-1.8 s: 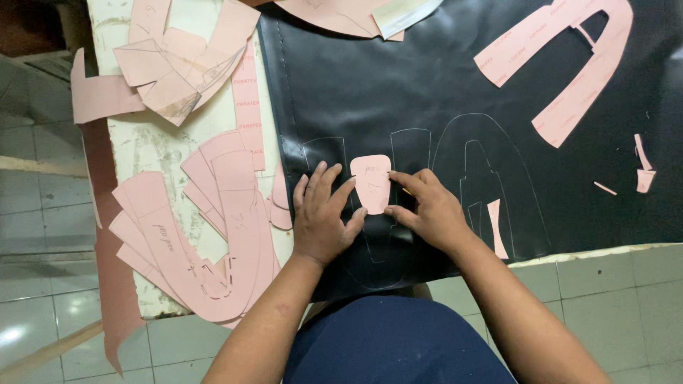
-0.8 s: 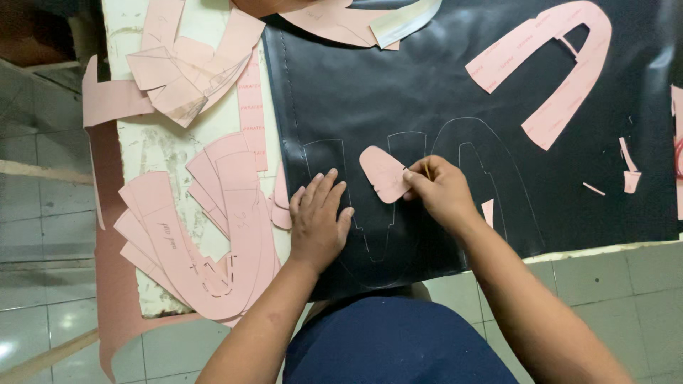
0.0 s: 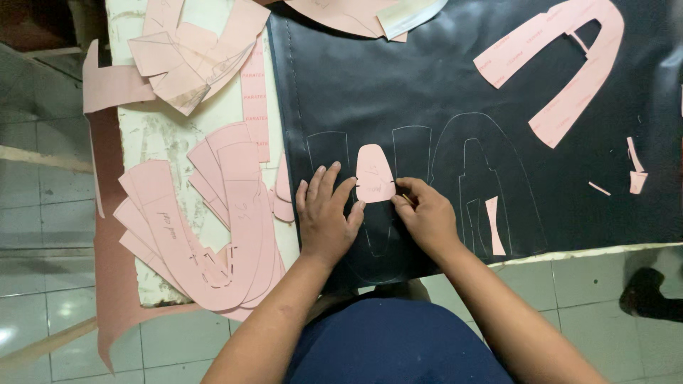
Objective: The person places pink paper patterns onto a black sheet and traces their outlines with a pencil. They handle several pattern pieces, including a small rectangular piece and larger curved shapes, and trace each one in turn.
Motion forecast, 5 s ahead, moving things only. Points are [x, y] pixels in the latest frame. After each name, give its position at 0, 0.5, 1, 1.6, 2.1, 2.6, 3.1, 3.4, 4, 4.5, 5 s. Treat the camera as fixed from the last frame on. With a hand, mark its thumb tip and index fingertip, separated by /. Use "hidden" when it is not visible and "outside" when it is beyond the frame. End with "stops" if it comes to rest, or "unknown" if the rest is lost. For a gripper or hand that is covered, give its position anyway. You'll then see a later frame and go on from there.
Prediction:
small pink tongue-shaped pattern: [375, 174] [371, 161] [371, 162] [370, 162] [375, 153] [373, 170] stops
left hand: [361, 205]/[353, 180] [357, 194]/[346, 171] [353, 199]/[352, 177] [360, 196]/[352, 177] [351, 194]/[343, 172] [362, 200]/[352, 173] [365, 203]/[353, 174] [364, 203]/[353, 174] [361, 202]/[352, 174] [361, 202]/[352, 175] [348, 198]/[345, 174]
right hand: [395, 197]/[399, 182] [393, 190]/[402, 172] [396, 195]/[395, 178] [378, 164]/[383, 129] [390, 174]/[385, 166] [390, 195]/[394, 166] [388, 198]/[394, 164] [388, 202]/[392, 149] stops

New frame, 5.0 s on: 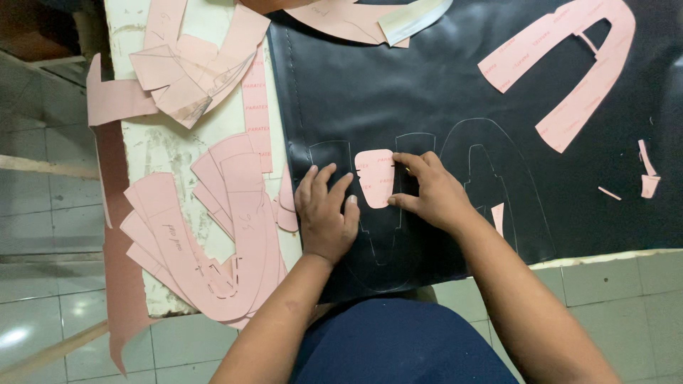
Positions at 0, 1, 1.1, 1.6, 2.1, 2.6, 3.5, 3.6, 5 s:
pink U-shaped pattern marked 36: [219, 271] [219, 271] [219, 271] [219, 271] [219, 271] [219, 271] [219, 271] [219, 271] [235, 245]
left hand: [352, 202]/[349, 177] [332, 219]/[326, 198] [330, 217]/[322, 197] [327, 212]/[313, 193] [321, 212]/[308, 193] [323, 211]/[309, 192] [323, 212]/[309, 193] [324, 211]/[310, 192] [197, 244]/[198, 242]
right hand: [390, 203]/[396, 157] [526, 157]/[540, 144] [524, 160]/[535, 148] [512, 160]/[524, 144] [508, 165]/[521, 147] [510, 164]/[522, 147] [510, 165]/[522, 149] [510, 164]/[523, 148] [543, 151]/[557, 143]

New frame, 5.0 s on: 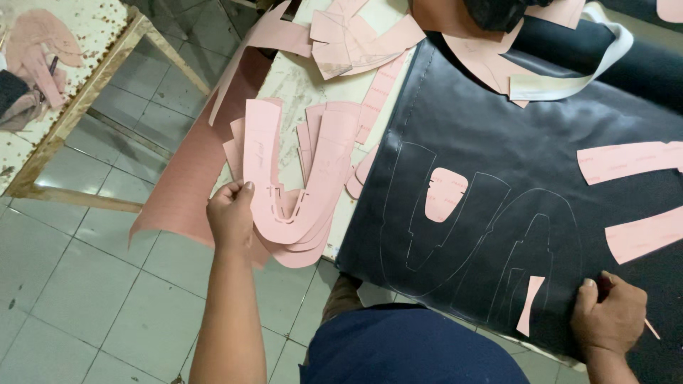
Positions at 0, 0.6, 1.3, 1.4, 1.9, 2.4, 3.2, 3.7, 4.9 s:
stack of pink U-shaped patterns: [304, 192] [304, 192] [293, 190] [295, 189] [291, 191] [317, 203] [371, 203] [379, 205] [409, 197]
pink U-shaped pattern marked 36: [290, 192] [395, 224] [416, 208] [415, 208] [375, 205] [368, 208] [425, 208] [450, 185] [496, 202]
left hand: [250, 181]/[250, 181] [359, 239]/[357, 231] [305, 219]/[268, 194] [302, 216]/[263, 192] [292, 227]/[301, 219] [311, 254]/[323, 233] [374, 269]/[383, 256] [346, 241]/[354, 223] [338, 231]/[349, 210]
right hand: [589, 274]/[606, 274] [454, 254]/[451, 244] [438, 241]/[435, 236] [436, 240]/[433, 237] [404, 229]/[402, 231] [394, 229]/[392, 222] [438, 224]/[439, 213] [485, 206]/[476, 196] [478, 235]/[478, 225]

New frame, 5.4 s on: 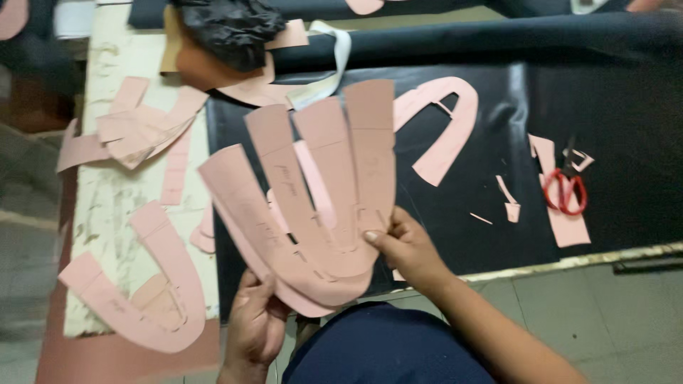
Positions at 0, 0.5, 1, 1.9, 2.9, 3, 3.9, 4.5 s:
stack of pink U-shaped patterns: [299, 224] [341, 216] [249, 242] [131, 268] stops
pink U-shaped pattern marked 36: [336, 203] [405, 179] [293, 221] hidden hidden hidden hidden hidden
black sheet: [432, 197] [432, 197] [432, 197] [432, 197] [364, 181] [376, 174] stops
left hand: [269, 274]/[277, 257] [319, 263]/[329, 243] [278, 280]/[276, 260] [180, 305]/[156, 306] [285, 241]/[297, 244] [289, 239]/[298, 239] [263, 265]/[258, 254] [203, 204]/[193, 199]
right hand: [369, 234]/[367, 218] [412, 214]/[407, 204] [335, 250]/[330, 234] [430, 168]/[469, 162] [339, 237]/[325, 216] [343, 224]/[337, 211] [351, 248]/[345, 237] [389, 238]/[396, 212]

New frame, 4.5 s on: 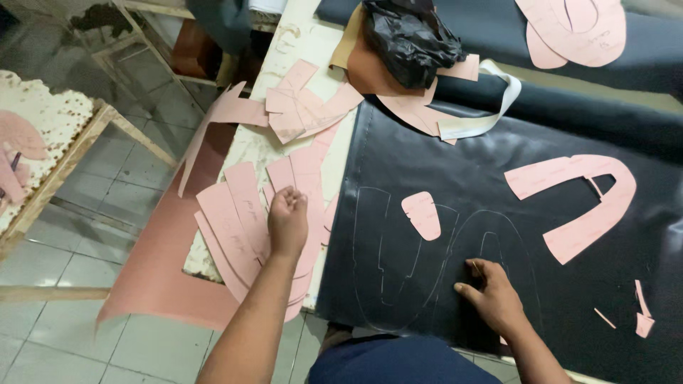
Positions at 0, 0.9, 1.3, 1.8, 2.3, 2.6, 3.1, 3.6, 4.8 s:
notched pink patterns with pencil lines: [304, 107] [322, 166] [312, 191] [304, 198] [303, 199] [305, 200] [320, 201] [325, 205] [371, 161]
wide curved pink pattern: [414, 111] [414, 111] [414, 111] [414, 111] [414, 111] [414, 111] [413, 113] [438, 44] [348, 202]
white strap: [497, 117] [497, 117] [497, 117] [497, 117] [497, 117] [497, 117] [492, 119] [515, 87] [515, 87]
black plastic bag: [411, 45] [411, 45] [411, 45] [411, 45] [411, 45] [411, 45] [411, 45] outside [409, 24]
left hand: [304, 188]/[293, 180] [315, 207]/[312, 199] [297, 236]/[295, 230] [279, 241]/[277, 239] [273, 239]/[270, 240] [273, 243]/[268, 242] [295, 254]/[288, 250] [306, 266]/[298, 265] [335, 244]/[328, 236]
right hand: [457, 286]/[471, 261] [449, 303]/[464, 281] [435, 301]/[448, 279] [507, 256]/[543, 247] [501, 256]/[554, 249] [503, 259]/[549, 247] [413, 148]/[422, 130] [444, 42]/[443, 40] [378, 216]/[385, 218]

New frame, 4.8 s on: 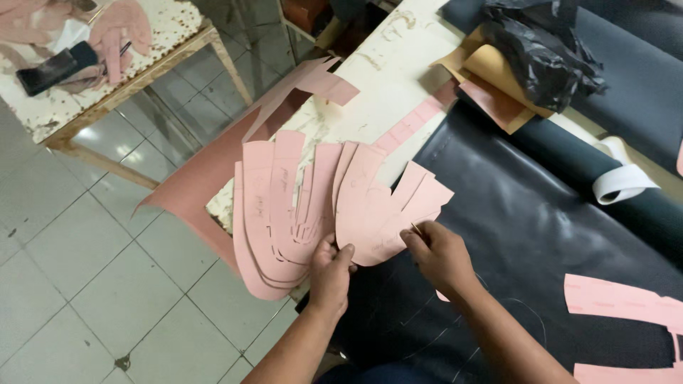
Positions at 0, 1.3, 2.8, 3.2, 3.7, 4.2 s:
stack of pink U-shaped patterns: [286, 219] [284, 228] [286, 218] [269, 237] [254, 237] [258, 244]
notched pink patterns with pencil lines: [416, 197] [383, 178] [383, 178] hidden hidden hidden
wide curved pink pattern: [382, 213] [443, 178] [443, 178] hidden hidden hidden
left hand: [353, 244]/[351, 232] [293, 263]/[284, 247] [296, 267]/[298, 251] [288, 262]/[291, 248] [283, 280]/[283, 251] [267, 266]/[292, 241]
right hand: [407, 238]/[413, 243] [366, 239]/[366, 247] [376, 246]/[388, 241] [433, 223]/[439, 227] [355, 269]/[356, 267] [393, 258]/[391, 254]

